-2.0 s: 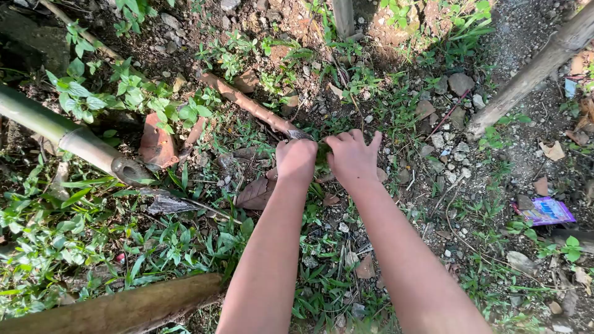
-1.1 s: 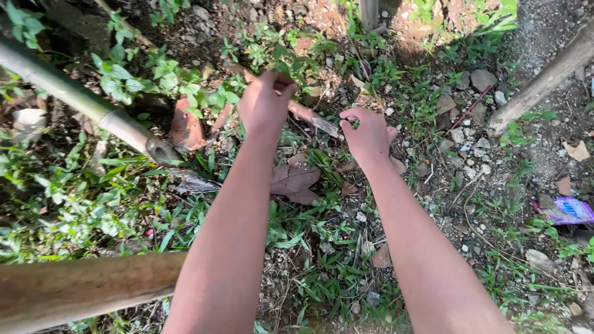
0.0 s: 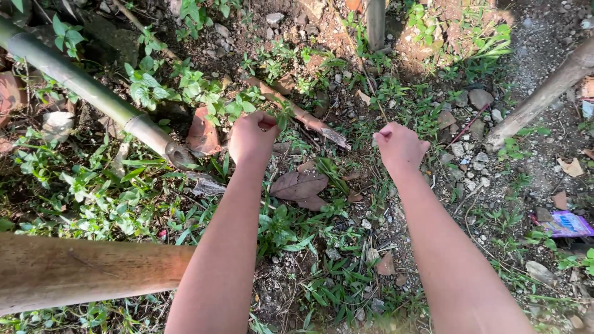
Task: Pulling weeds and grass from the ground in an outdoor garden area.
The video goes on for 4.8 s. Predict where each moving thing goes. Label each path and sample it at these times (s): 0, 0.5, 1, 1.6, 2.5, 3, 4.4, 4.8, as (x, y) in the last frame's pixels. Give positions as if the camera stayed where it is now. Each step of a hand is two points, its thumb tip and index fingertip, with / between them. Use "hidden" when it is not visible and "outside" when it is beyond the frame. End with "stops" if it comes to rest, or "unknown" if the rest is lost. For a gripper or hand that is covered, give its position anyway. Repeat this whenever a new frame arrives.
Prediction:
bunch of green weeds: (277, 111) (310, 109) (329, 109) (337, 113) (331, 99) (352, 103) (335, 110) (331, 108)
left hand: (278, 130)/(272, 124) (310, 131)/(305, 127) (330, 130)/(324, 125) (337, 129)/(330, 124) (335, 121)/(330, 117) (348, 124)/(343, 120) (334, 126)/(330, 126) (330, 124)/(326, 123)
right hand: (376, 136)/(382, 139) (404, 147)/(407, 149) (375, 153)/(377, 130) (375, 140)/(378, 139) (390, 128)/(386, 127) (363, 134)/(364, 131) (357, 144)/(365, 139) (360, 138)/(364, 140)

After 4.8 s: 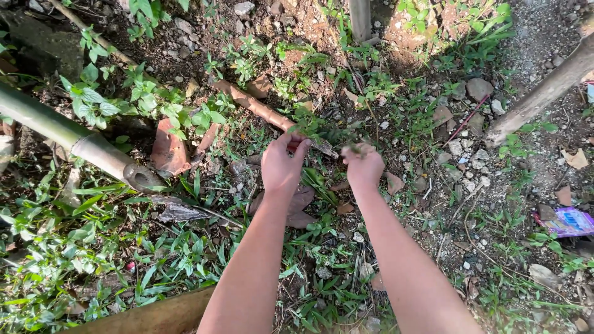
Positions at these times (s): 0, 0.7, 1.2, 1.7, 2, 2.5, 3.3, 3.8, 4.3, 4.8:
bunch of green weeds: (307, 123) (333, 117) (342, 123) (353, 119) (343, 127) (340, 129) (331, 123) (311, 112) (340, 147) (351, 148)
left hand: (307, 142)/(303, 141) (332, 141)/(326, 137) (337, 153)/(329, 147) (346, 154)/(337, 142) (335, 152)/(330, 144) (331, 154)/(327, 147) (324, 146)/(319, 137) (309, 145)/(302, 135) (339, 178)/(333, 171) (347, 183)/(350, 188)
right hand: (346, 149)/(350, 150) (366, 141)/(364, 140) (344, 150)/(345, 138) (349, 138)/(352, 133) (371, 153)/(371, 150) (362, 186)/(377, 170) (343, 149)/(344, 152) (473, 45)/(468, 46) (413, 100)/(396, 96) (456, 74)/(438, 78)

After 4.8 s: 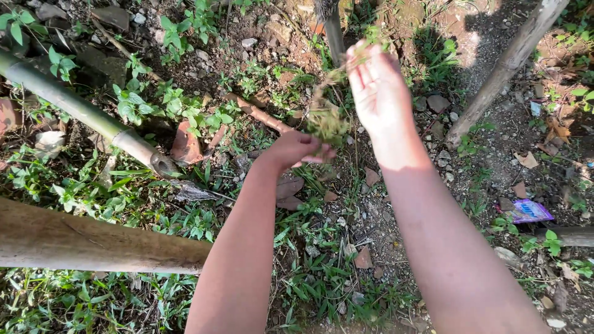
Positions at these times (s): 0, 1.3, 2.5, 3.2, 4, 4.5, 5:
bunch of green weeds: (326, 121) (293, 115) (304, 112) (313, 102) (291, 104) (296, 120) (295, 118)
left hand: (324, 147)/(327, 155) (306, 126)/(294, 129) (313, 130)/(302, 127) (316, 127)/(316, 129) (302, 126)/(292, 131) (308, 136)/(295, 141) (306, 133)/(292, 138)
right hand: (380, 46)/(370, 50) (341, 143)/(342, 134) (352, 61)/(352, 67) (320, 131)/(327, 129) (350, 184)/(349, 183) (335, 197)/(351, 199) (341, 164)/(338, 166)

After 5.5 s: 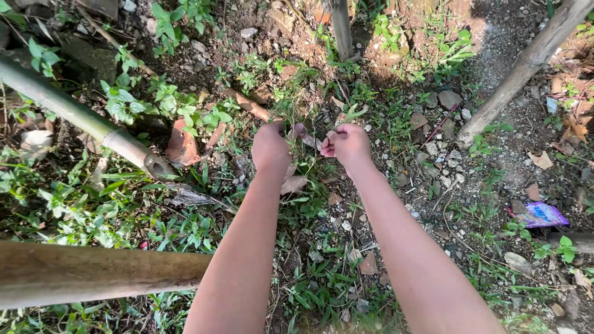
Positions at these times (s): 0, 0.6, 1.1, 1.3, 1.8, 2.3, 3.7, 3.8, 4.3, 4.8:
bunch of green weeds: (291, 107) (267, 103) (260, 106) (275, 109) (314, 109) (227, 93) (244, 150) (236, 144) (208, 133) (253, 132)
left hand: (303, 126)/(289, 130) (276, 127)/(266, 126) (272, 124)/(255, 128) (285, 127)/(265, 135) (315, 140)/(303, 137) (243, 115)/(228, 125) (245, 170)/(231, 162) (241, 167)/(226, 166) (212, 159)/(204, 162) (258, 156)/(248, 150)
right hand: (329, 132)/(327, 138) (336, 123)/(335, 127) (455, 26)/(446, 35) (443, 44)/(435, 45) (328, 124)/(327, 123) (311, 151)/(304, 153) (316, 162)/(320, 163) (323, 143)/(325, 145) (356, 124)/(358, 119) (265, 146)/(272, 141)

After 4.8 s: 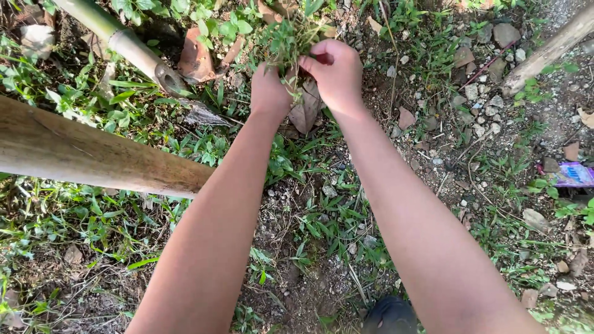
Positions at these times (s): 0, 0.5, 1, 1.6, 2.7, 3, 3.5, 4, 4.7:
bunch of green weeds: (290, 42) (286, 45) (234, 37) (222, 42) (265, 61) (293, 52) (248, 33) (226, 16) (241, 29)
left hand: (291, 74)/(280, 66) (309, 82)/(281, 80) (243, 71)/(230, 71) (241, 77)/(226, 51) (277, 92)/(260, 85) (298, 88)/(285, 79) (257, 77)/(246, 66) (243, 63)/(231, 51) (251, 77)/(237, 59)
right hand: (302, 60)/(310, 54) (300, 62)/(301, 56) (291, 150)/(279, 141) (274, 150)/(269, 138) (313, 72)/(309, 62) (307, 67)/(307, 61) (304, 84)/(306, 71) (277, 174)/(275, 158) (273, 162)/(272, 147)

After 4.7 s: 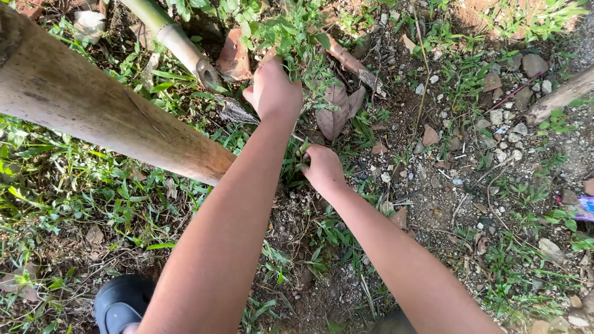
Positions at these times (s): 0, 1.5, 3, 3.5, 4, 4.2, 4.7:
bunch of green weeds: (292, 39) (360, 70) (310, 45) (308, 45) (307, 47) (309, 45) (321, 58)
left hand: (294, 86)/(284, 67) (327, 104)/(327, 79) (307, 89)/(293, 68) (308, 91)/(296, 82) (308, 91)/(295, 78) (306, 91)/(294, 79) (313, 98)/(304, 86)
right hand: (300, 169)/(301, 155) (371, 94)/(372, 86) (306, 175)/(301, 164) (301, 177)/(298, 162) (308, 169)/(305, 163) (312, 154)/(317, 154) (380, 108)/(383, 105)

